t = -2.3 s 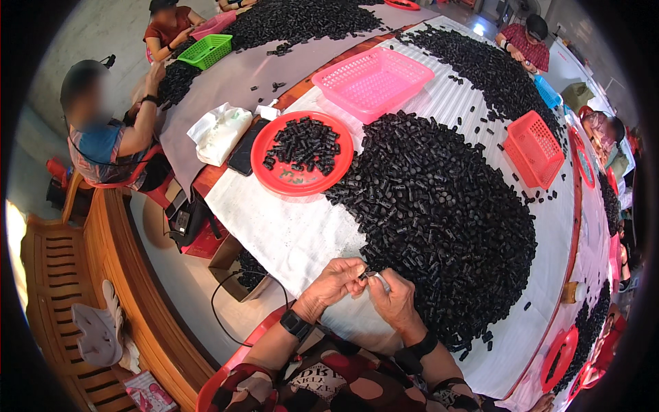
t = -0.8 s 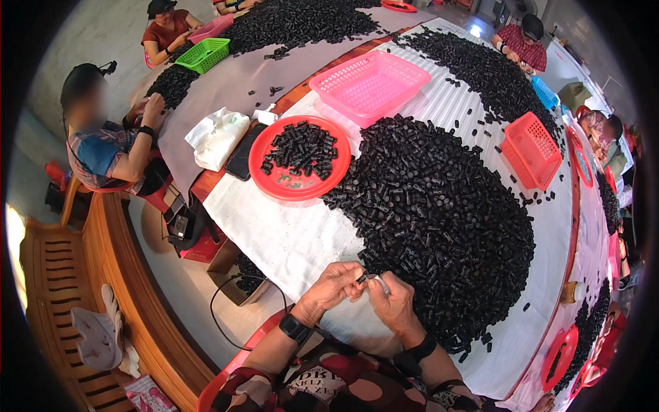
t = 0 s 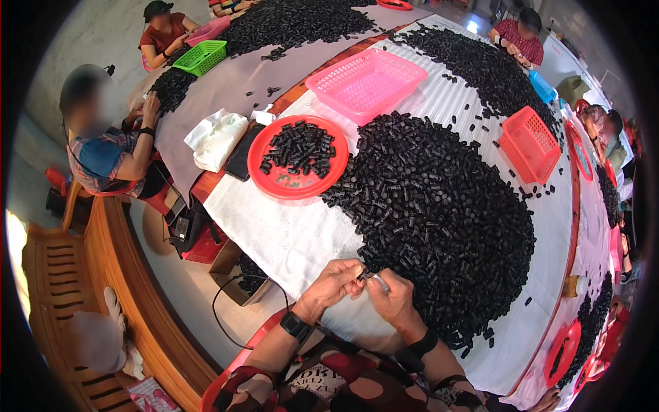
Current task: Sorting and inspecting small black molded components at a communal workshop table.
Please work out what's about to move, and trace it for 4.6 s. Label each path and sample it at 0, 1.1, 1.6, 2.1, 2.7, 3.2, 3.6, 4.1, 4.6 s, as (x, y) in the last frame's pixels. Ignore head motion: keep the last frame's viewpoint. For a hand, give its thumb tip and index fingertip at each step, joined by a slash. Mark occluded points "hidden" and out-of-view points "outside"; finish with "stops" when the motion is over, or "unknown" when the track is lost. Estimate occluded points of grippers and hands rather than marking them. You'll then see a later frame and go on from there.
left hand: (356, 267)/(364, 277) (355, 264)/(360, 275) (353, 262)/(358, 273) (308, 178)/(301, 175) (354, 254)/(354, 244) (359, 261)/(365, 252) (352, 265)/(362, 260) (347, 264)/(363, 265) (356, 269)/(368, 274)
right hand: (370, 279)/(378, 284) (369, 275)/(378, 280) (365, 280)/(374, 283) (370, 292)/(376, 290) (369, 290)/(376, 288) (379, 279)/(378, 281) (385, 278)/(378, 277) (370, 284)/(370, 283) (372, 278)/(376, 281)

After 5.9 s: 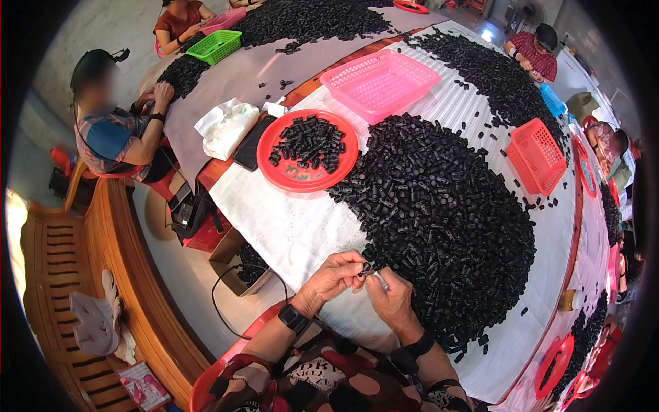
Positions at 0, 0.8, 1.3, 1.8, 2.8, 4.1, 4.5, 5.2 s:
left hand: (357, 263)/(364, 266) (353, 255)/(368, 257) (336, 210)/(339, 212) (355, 261)/(355, 255) (353, 264)/(368, 262) (356, 267)/(366, 273) (358, 264)/(364, 273) (360, 264)/(362, 273)

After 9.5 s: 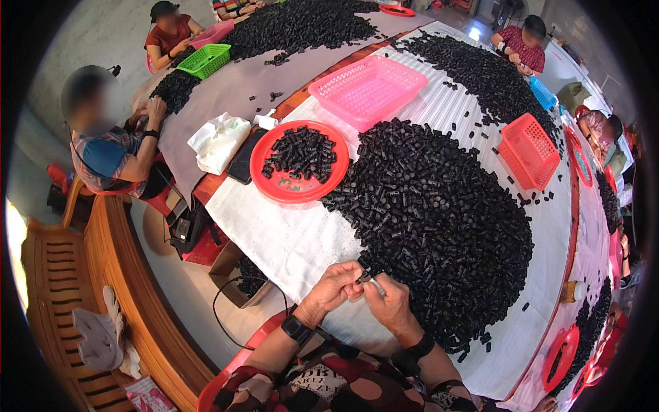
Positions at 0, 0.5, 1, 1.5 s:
left hand: (356, 268)/(361, 275) (310, 190)/(296, 176) (364, 274)/(365, 263) (361, 275)/(370, 277)

